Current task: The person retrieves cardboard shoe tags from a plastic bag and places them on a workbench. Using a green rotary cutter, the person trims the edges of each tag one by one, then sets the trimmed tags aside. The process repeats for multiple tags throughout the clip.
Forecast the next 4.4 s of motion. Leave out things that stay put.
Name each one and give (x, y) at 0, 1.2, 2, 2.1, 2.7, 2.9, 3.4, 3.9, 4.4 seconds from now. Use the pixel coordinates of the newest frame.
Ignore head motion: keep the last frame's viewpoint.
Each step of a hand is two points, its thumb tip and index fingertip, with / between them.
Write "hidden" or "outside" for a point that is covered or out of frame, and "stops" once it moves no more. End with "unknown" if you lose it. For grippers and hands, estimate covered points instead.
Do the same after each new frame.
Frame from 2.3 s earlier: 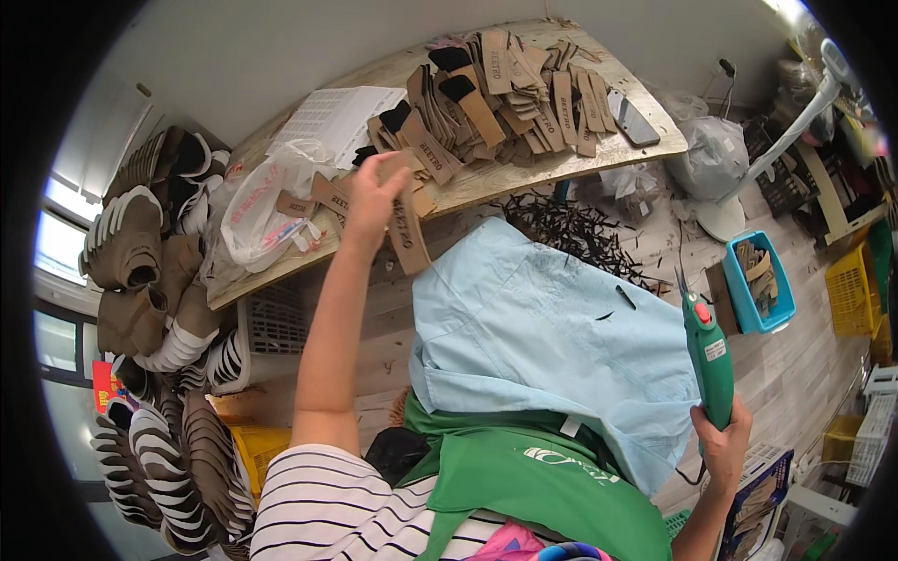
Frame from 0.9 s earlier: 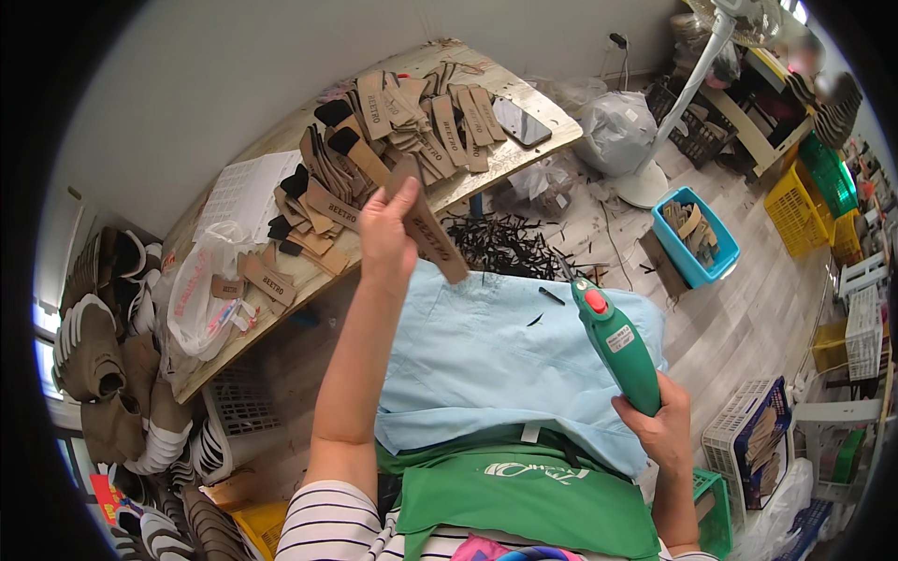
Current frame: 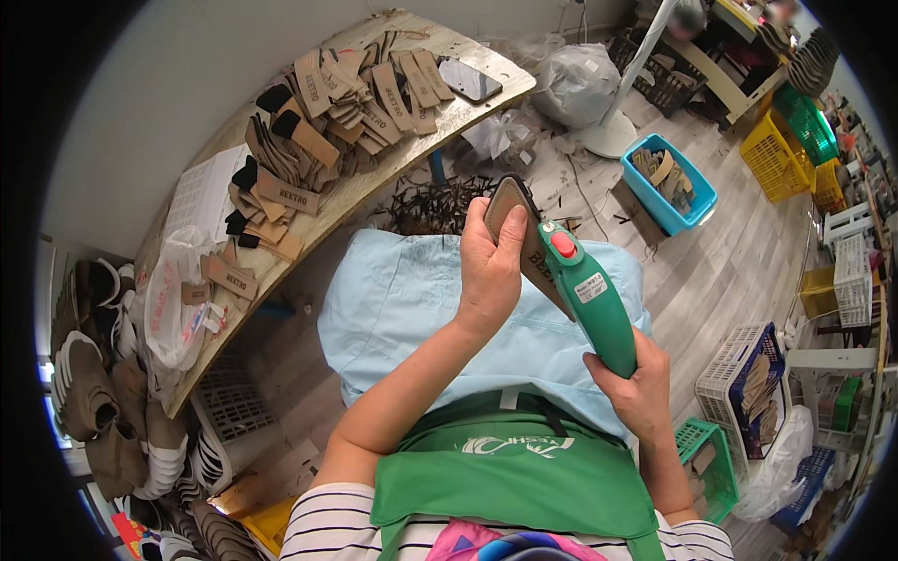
green electric cutter: (589, 297) (605, 294) (597, 323) (594, 323) (619, 286) (608, 290) (599, 308) (572, 298) (579, 301)
brown BEETRO shoe tag: (530, 252) (481, 298) (448, 316) (448, 316) (257, 265) (232, 282) stops
brown BEETRO shoe tag: (285, 192) (285, 192) (285, 192) (285, 192) (285, 192) (285, 192) (282, 192) (478, 232) (518, 251)
left hand: (518, 206)/(518, 214) (522, 253)/(519, 241) (507, 291)/(508, 294) (509, 294)/(512, 296) (247, 215)/(245, 212) (214, 226)/(197, 232) (275, 176)/(263, 186) (454, 190)/(457, 192) (506, 214)/(506, 205)
right hand: (588, 360)/(605, 345) (609, 362)/(620, 339) (645, 364)/(655, 344) (643, 363)/(653, 341) (629, 340)/(636, 324) (618, 339)/(627, 329) (609, 359)/(624, 349) (578, 360)/(596, 348) (581, 363)/(600, 352)

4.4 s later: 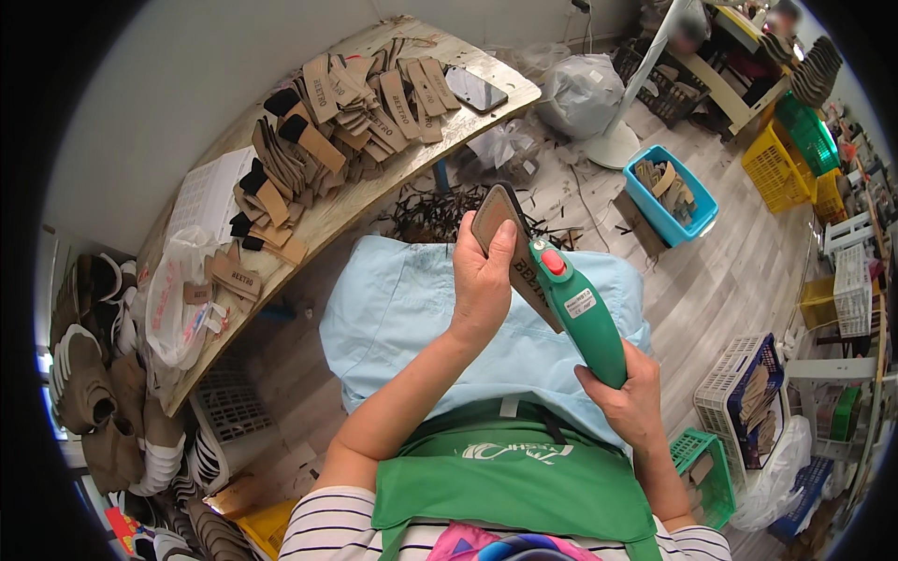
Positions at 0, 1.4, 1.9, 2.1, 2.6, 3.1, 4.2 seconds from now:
green electric cutter: (579, 311) (606, 314) (596, 332) (583, 334) (630, 298) (611, 304) (596, 311)
brown BEETRO shoe tag: (521, 261) (449, 301) (446, 322) (448, 331) (261, 267) (229, 279) (229, 279)
brown BEETRO shoe tag: hidden hidden hidden hidden (267, 195) (277, 198) (471, 234)
left hand: (510, 224)/(509, 215) (487, 277)/(506, 254) (492, 302)/(507, 297) (501, 315)/(514, 307) (250, 228)/(247, 222) (283, 195)/(257, 195) (462, 194)/(472, 198)
right hand: (581, 372)/(599, 361) (629, 371)/(645, 354) (646, 372)/(656, 352) (638, 367)/(648, 349) (638, 351)/(645, 336) (619, 356)/(628, 346) (597, 372)/(612, 357)

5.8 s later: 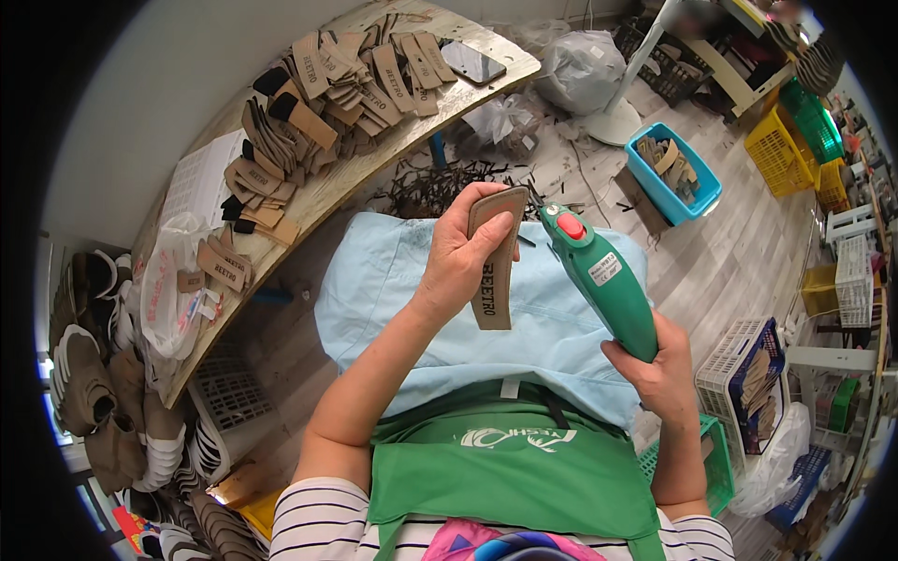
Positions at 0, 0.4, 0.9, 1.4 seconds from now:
green electric cutter: (603, 280) (607, 286) (608, 301) (590, 311)
brown BEETRO shoe tag: (492, 262) (470, 274) (449, 277) (456, 301)
left hand: (507, 215)/(509, 195) (507, 244)/(516, 229) (490, 254)/(503, 244) (502, 286)/(506, 287)
right hand: (606, 349)/(616, 327) (618, 351)/(631, 331) (649, 354)/(660, 331) (646, 349)/(657, 328)

